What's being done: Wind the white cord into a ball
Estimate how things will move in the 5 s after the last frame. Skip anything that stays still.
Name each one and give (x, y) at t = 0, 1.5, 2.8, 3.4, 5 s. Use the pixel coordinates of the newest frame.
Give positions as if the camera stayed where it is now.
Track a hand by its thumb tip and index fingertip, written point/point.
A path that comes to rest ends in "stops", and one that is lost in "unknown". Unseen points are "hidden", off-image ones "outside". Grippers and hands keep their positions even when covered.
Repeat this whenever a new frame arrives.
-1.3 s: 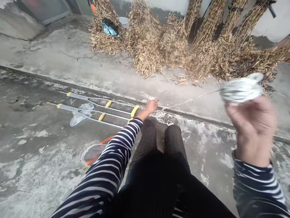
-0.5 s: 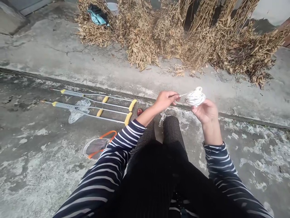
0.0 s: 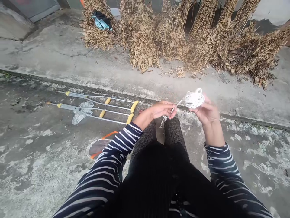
ball of white cord: (193, 99) (266, 64) (197, 76) (178, 105) hidden
left hand: (178, 106)/(174, 110) (147, 90)/(150, 91) (180, 101)/(179, 107) (173, 90)/(171, 94) (167, 104)/(169, 103)

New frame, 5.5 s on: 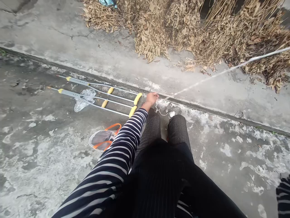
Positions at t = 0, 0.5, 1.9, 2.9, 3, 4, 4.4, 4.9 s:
ball of white cord: hidden (226, 73) outside (211, 109) (210, 109) (247, 108) (224, 109) (203, 116)
left hand: (160, 97)/(161, 98) (197, 84)/(201, 78) (161, 95)/(162, 95) (190, 98)/(191, 102) (188, 99)/(189, 103) (157, 88)/(162, 88) (210, 105)/(210, 103) (189, 93)/(187, 96)

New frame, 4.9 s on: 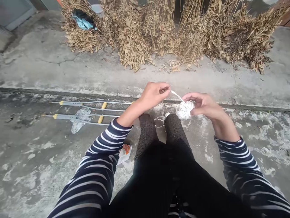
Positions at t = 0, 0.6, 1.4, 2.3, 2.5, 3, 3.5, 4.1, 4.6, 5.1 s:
ball of white cord: (185, 109) (186, 100) (195, 83) (193, 90) (189, 89) (194, 80) (182, 87) (184, 85) (181, 82) (170, 85)
left hand: (169, 91)/(169, 94) (171, 96)/(165, 98) (170, 118)/(168, 119) (175, 96)/(174, 103) (174, 101)/(174, 106) (175, 102)/(174, 107) (172, 113)/(169, 118) (166, 113)/(164, 114) (169, 118)/(171, 110) (170, 121)/(170, 123)
right hand: (189, 114)/(183, 102) (189, 104)/(183, 96) (194, 90)/(200, 75) (194, 96)/(190, 86) (190, 96)/(187, 83) (193, 86)/(194, 73) (180, 92)/(178, 85) (182, 92)/(180, 82) (180, 91)/(179, 80) (169, 94)/(166, 85)

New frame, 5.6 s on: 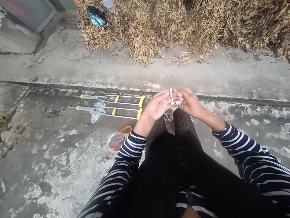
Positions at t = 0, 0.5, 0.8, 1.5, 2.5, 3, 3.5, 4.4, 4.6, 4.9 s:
ball of white cord: (177, 102) (178, 105) (182, 106) (187, 105) (206, 87) (215, 78) (191, 89) (233, 63) (257, 50) (210, 70)
left hand: (169, 89)/(175, 90) (165, 78)/(171, 74) (165, 77)/(167, 82) (182, 103)/(184, 99) (170, 102)/(167, 107) (164, 89)/(166, 86) (186, 89)/(187, 90) (168, 100)/(167, 102) (160, 94)/(159, 97) (169, 83)/(170, 80)
right hand: (180, 104)/(174, 95) (183, 108)/(175, 105) (186, 108)/(178, 103) (191, 108)/(186, 98) (207, 88)/(200, 83) (220, 82)/(216, 69) (195, 91)/(191, 83) (234, 67)/(235, 49) (252, 54)/(256, 37) (212, 75)/(209, 63)

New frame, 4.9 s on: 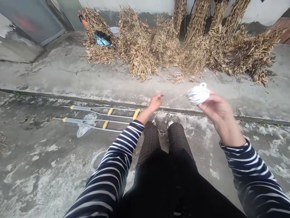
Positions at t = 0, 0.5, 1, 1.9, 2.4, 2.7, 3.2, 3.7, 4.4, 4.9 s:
ball of white cord: (198, 94) (185, 107) (181, 109) (194, 109) (205, 102) (192, 103) (188, 102) (195, 90) (194, 84) (177, 109)
left hand: (163, 100)/(165, 97) (176, 113)/(177, 113) (172, 117)/(175, 120) (170, 115)/(171, 118) (173, 119)/(173, 122) (177, 109)/(178, 105) (183, 111)/(181, 114) (175, 113)/(175, 113) (174, 114)/(173, 118) (171, 100)/(169, 105)
right hand: (200, 99)/(197, 89) (188, 112)/(189, 102) (182, 113)/(186, 105) (197, 114)/(197, 104) (203, 108)/(205, 96) (192, 107)/(192, 95) (189, 105)/(188, 94) (194, 95)/(197, 83) (190, 90)/(195, 79) (179, 111)/(173, 105)

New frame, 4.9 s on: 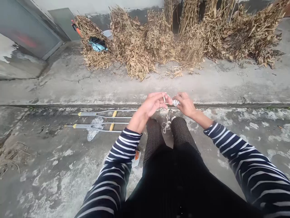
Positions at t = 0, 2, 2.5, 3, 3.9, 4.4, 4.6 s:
ball of white cord: (176, 102) (248, 40) (214, 63) (187, 82) (211, 44) (235, 22) (202, 52)
left hand: (168, 93)/(167, 99) (161, 107)/(159, 109) (156, 94)/(156, 94) (154, 98)/(156, 96) (169, 97)/(169, 101) (152, 107)/(151, 108) (147, 107)/(144, 107)
right hand: (179, 105)/(173, 100) (236, 51)/(235, 31) unknown

